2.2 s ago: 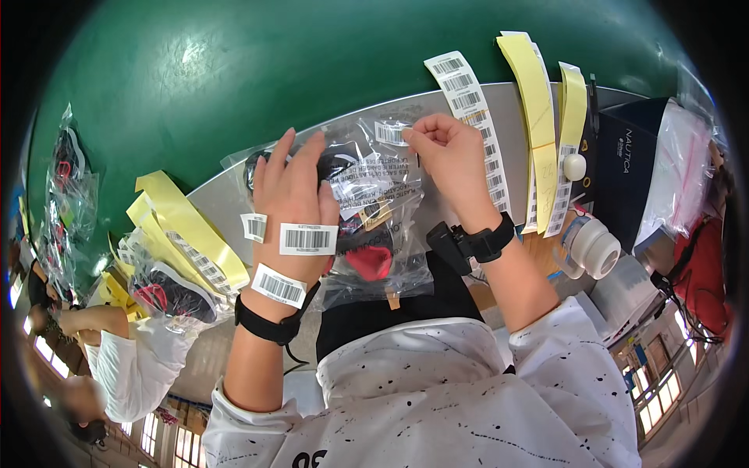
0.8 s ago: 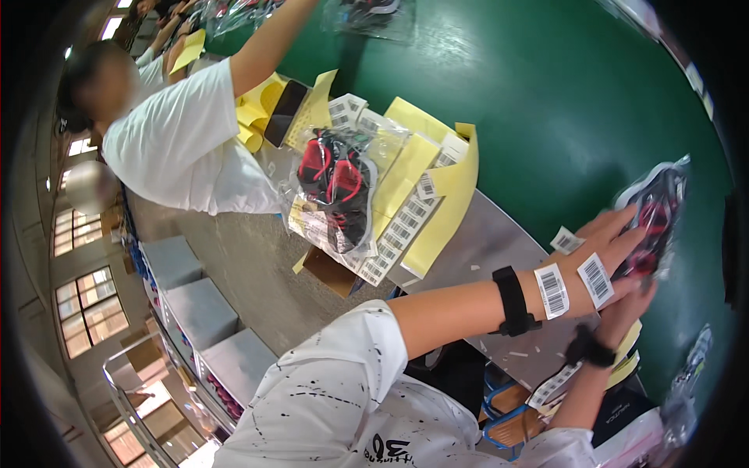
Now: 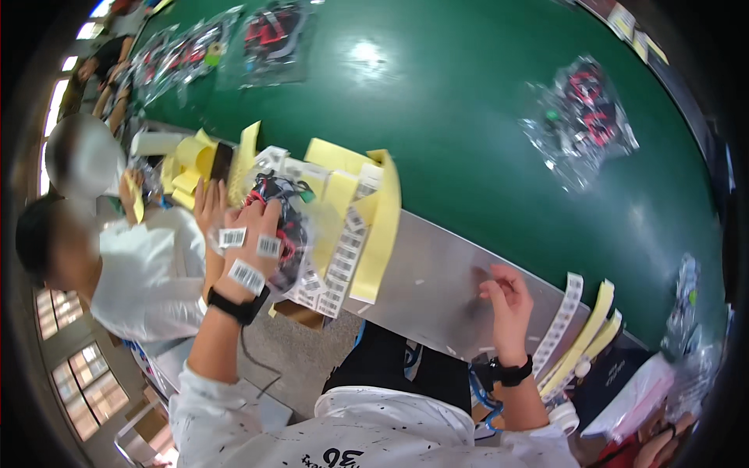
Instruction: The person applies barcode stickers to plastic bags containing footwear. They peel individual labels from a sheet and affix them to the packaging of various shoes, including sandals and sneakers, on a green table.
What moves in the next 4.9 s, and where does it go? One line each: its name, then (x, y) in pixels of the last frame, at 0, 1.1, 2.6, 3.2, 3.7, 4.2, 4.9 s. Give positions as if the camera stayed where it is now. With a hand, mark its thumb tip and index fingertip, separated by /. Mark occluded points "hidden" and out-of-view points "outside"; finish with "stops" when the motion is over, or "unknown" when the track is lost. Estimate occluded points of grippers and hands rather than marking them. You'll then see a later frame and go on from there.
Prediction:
bagged black and red sandals: (282, 226) (509, 303) (514, 320) (512, 309) (510, 307) (528, 320) (532, 309)
white barcode sticker: hidden (531, 271) hidden (532, 264) (531, 264) (530, 265) (514, 214)
left hand: (275, 234)/(275, 216) (503, 310)/(518, 306) (529, 283)/(530, 279) (528, 265)/(526, 263) (525, 241)/(525, 235) (534, 266)/(527, 271) (516, 212)/(512, 216)
right hand: (491, 282)/(491, 273) (532, 288)/(531, 284) (539, 289)/(537, 289) (547, 280)/(542, 284) (559, 289)/(554, 289) (543, 284)/(538, 285) (565, 295)/(568, 289)

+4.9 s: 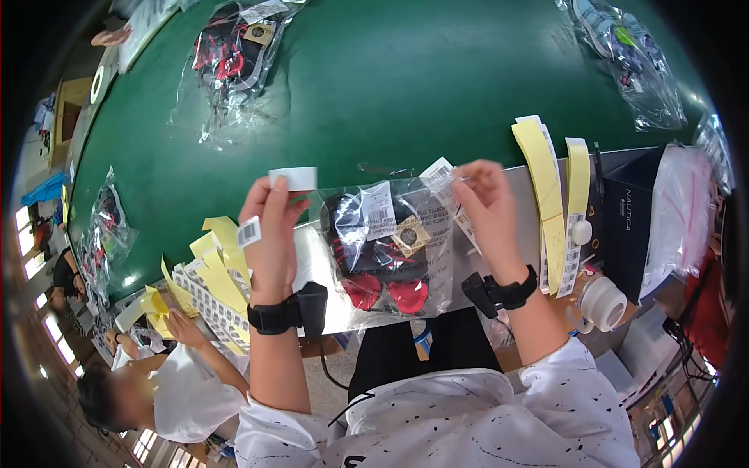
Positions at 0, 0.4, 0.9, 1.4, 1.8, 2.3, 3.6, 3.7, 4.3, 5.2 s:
bagged black and red sandals: (382, 248) (312, 290) (324, 293) (353, 266) (377, 246) (438, 233) stops
long barcode label strip: (456, 205) (456, 205) (456, 205) (456, 205) (456, 205) (479, 231) (515, 231) (517, 232) (523, 236) (525, 241)
white barcode sticker: (293, 179) (361, 204) (365, 200) (369, 196) hidden hidden hidden hidden hidden hidden
left hand: (280, 182)/(288, 184) (388, 220)/(385, 195) (388, 210)/(385, 198) (367, 202)/(362, 184) (431, 237)/(432, 218) (490, 267)/(495, 237) (500, 170)/(493, 154) (500, 169)/(492, 156) (509, 176)/(508, 170) (515, 188)/(516, 166)
right hand: (458, 185)/(461, 173) (420, 205)/(413, 197) (335, 295)/(311, 277) (440, 251)/(436, 240) (462, 177)/(457, 149) (532, 267)/(532, 263) (531, 206)/(537, 190) (532, 204)/(538, 188) (530, 190)/(531, 173) (525, 192)/(528, 184)

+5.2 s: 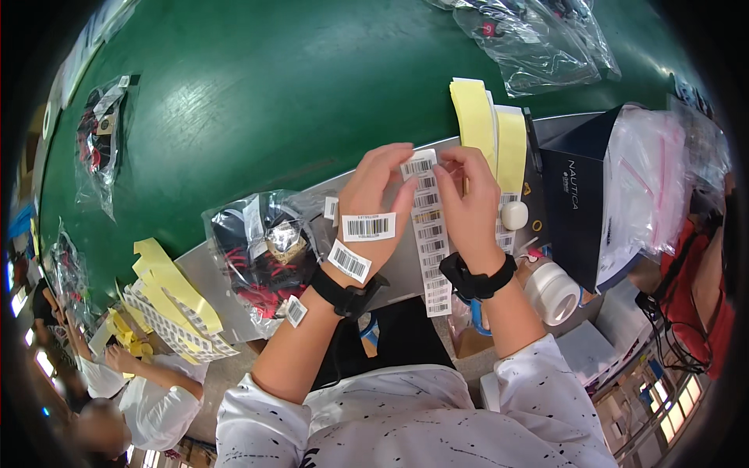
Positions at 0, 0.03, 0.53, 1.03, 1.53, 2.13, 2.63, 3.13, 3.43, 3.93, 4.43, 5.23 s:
bagged black and red sandals: (264, 257) (264, 257) (240, 239) (304, 258) (279, 249) (279, 249) (279, 249) (279, 249) (279, 249) (279, 249) (303, 244) (128, 118)
long barcode label strip: (431, 234) (428, 235) (428, 217) (428, 217) (429, 234) (438, 231) (437, 230) (437, 230) (430, 234) (403, 230) stops
white barcode sticker: hidden hidden hidden hidden hidden hidden (434, 177) (440, 183) (470, 178) (352, 181) (363, 191) (122, 58)
left hand: (409, 174)/(408, 149) (410, 171)/(408, 147) (305, 113)/(341, 96) (235, 99)/(278, 76) (395, 206)/(397, 167) (427, 194)/(426, 150) (426, 192)/(428, 156) (432, 197)/(432, 152) (438, 199)/(431, 147) (406, 321)/(418, 281) (318, 305)/(319, 281) (93, 224)/(78, 218)
right hand: (430, 176)/(434, 166) (423, 178)/(428, 164) (319, 207)/(320, 196) (321, 202)/(322, 201) (434, 174)/(430, 169) (449, 175)/(447, 162) (445, 176)/(445, 164) (456, 184)/(457, 179) (477, 185)/(479, 182) (351, 174)/(360, 174) (373, 177)/(378, 141) (306, 240)/(306, 230)

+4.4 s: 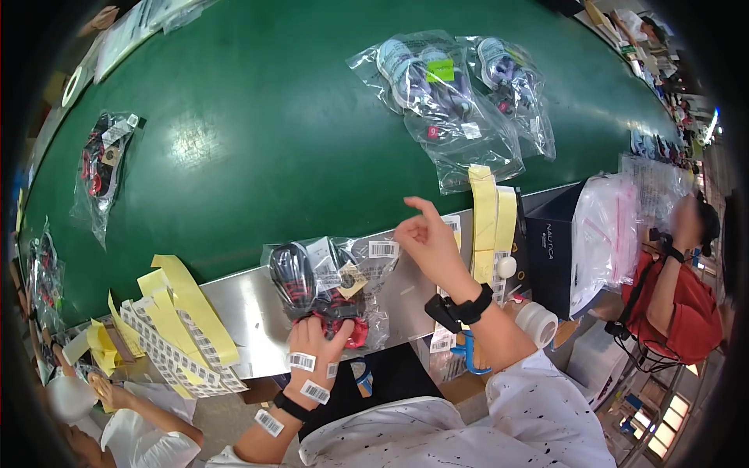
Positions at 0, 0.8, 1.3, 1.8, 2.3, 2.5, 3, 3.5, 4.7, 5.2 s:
bagged black and red sandals: (325, 290) (167, 134) stops
empty yellow backing strip: (201, 308) (201, 308) (201, 308) (209, 288) (274, 360) (299, 425) (279, 389) hidden hidden hidden
white barcode sticker: (383, 249) (182, 68) (182, 68) (182, 68) (182, 68) (182, 68) hidden hidden hidden hidden
left hand: (336, 345)/(343, 323) (127, 228)/(111, 215) (200, 314)/(181, 301) (238, 322)/(230, 325) (283, 401)/(281, 396) (290, 424)/(290, 425) (280, 397)/(276, 397) (227, 398)/(222, 395) (154, 344)/(150, 346) (154, 348)/(156, 351)
right hand: (398, 238)/(403, 210) (335, 286)/(333, 278) (218, 289)/(218, 281) (235, 300)/(238, 290) (264, 349)/(263, 347) (234, 317)/(233, 310) (192, 269)/(195, 265) (201, 271)/(208, 271) (204, 269)/(209, 272) (205, 266)/(209, 266)

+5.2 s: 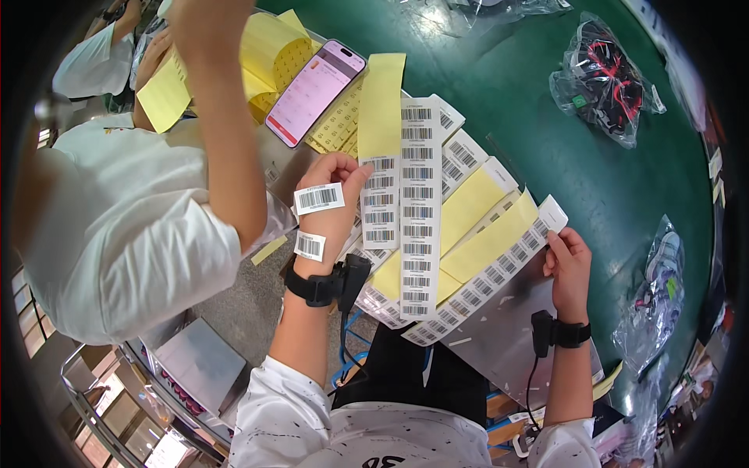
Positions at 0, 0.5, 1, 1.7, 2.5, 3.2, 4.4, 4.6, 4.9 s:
half-used yellow label strip: (379, 154) (423, 191) (520, 335) (529, 331) (523, 288) (438, 194) (450, 215) (441, 217) (469, 164)
left hand: (365, 169)/(355, 171) (395, 243)/(387, 227) (497, 338)/(515, 288) (504, 326)/(513, 274) (511, 282)/(508, 254) (412, 276)/(413, 275) (418, 285)/(414, 294) (406, 284)/(404, 291) (390, 280)/(382, 278)
right hand: (552, 232)/(550, 235) (549, 232)/(546, 238) (549, 291)/(522, 297) (539, 304)/(531, 315) (528, 281)/(516, 286) (460, 160)/(459, 156) (542, 239)/(548, 254) (539, 235)/(546, 249) (545, 240)/(543, 247)

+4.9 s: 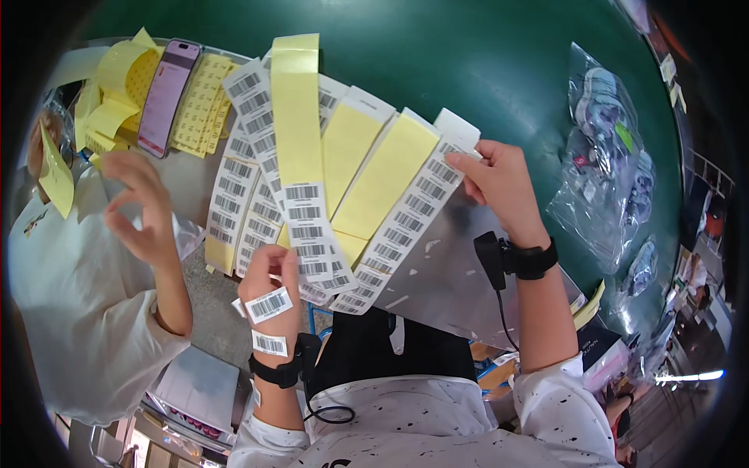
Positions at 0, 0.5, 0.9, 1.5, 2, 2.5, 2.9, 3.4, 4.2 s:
short barcode label strip: (410, 219) (457, 214) (429, 239) (382, 223) (370, 180) (374, 196) (386, 193) (388, 223) (390, 223)
white barcode sticker: hidden hidden (474, 217) hidden hidden (595, 60) (602, 72) (627, 47) (627, 47)
left hand: (288, 252)/(282, 252) (435, 214)/(442, 179) (433, 218)/(442, 193) (361, 192)/(366, 182) (360, 198)/(359, 153) (366, 204)/(363, 162) (369, 200)/(368, 168) (381, 211)/(380, 198) (385, 208)/(379, 190)
right hand: (451, 159)/(455, 168) (482, 202)/(478, 211) (448, 218)/(451, 228) (411, 205)/(417, 199) (547, 175)/(554, 178) (588, 59)/(585, 64) (594, 74)/(606, 61) (412, 211)/(406, 195) (415, 208)/(419, 199)

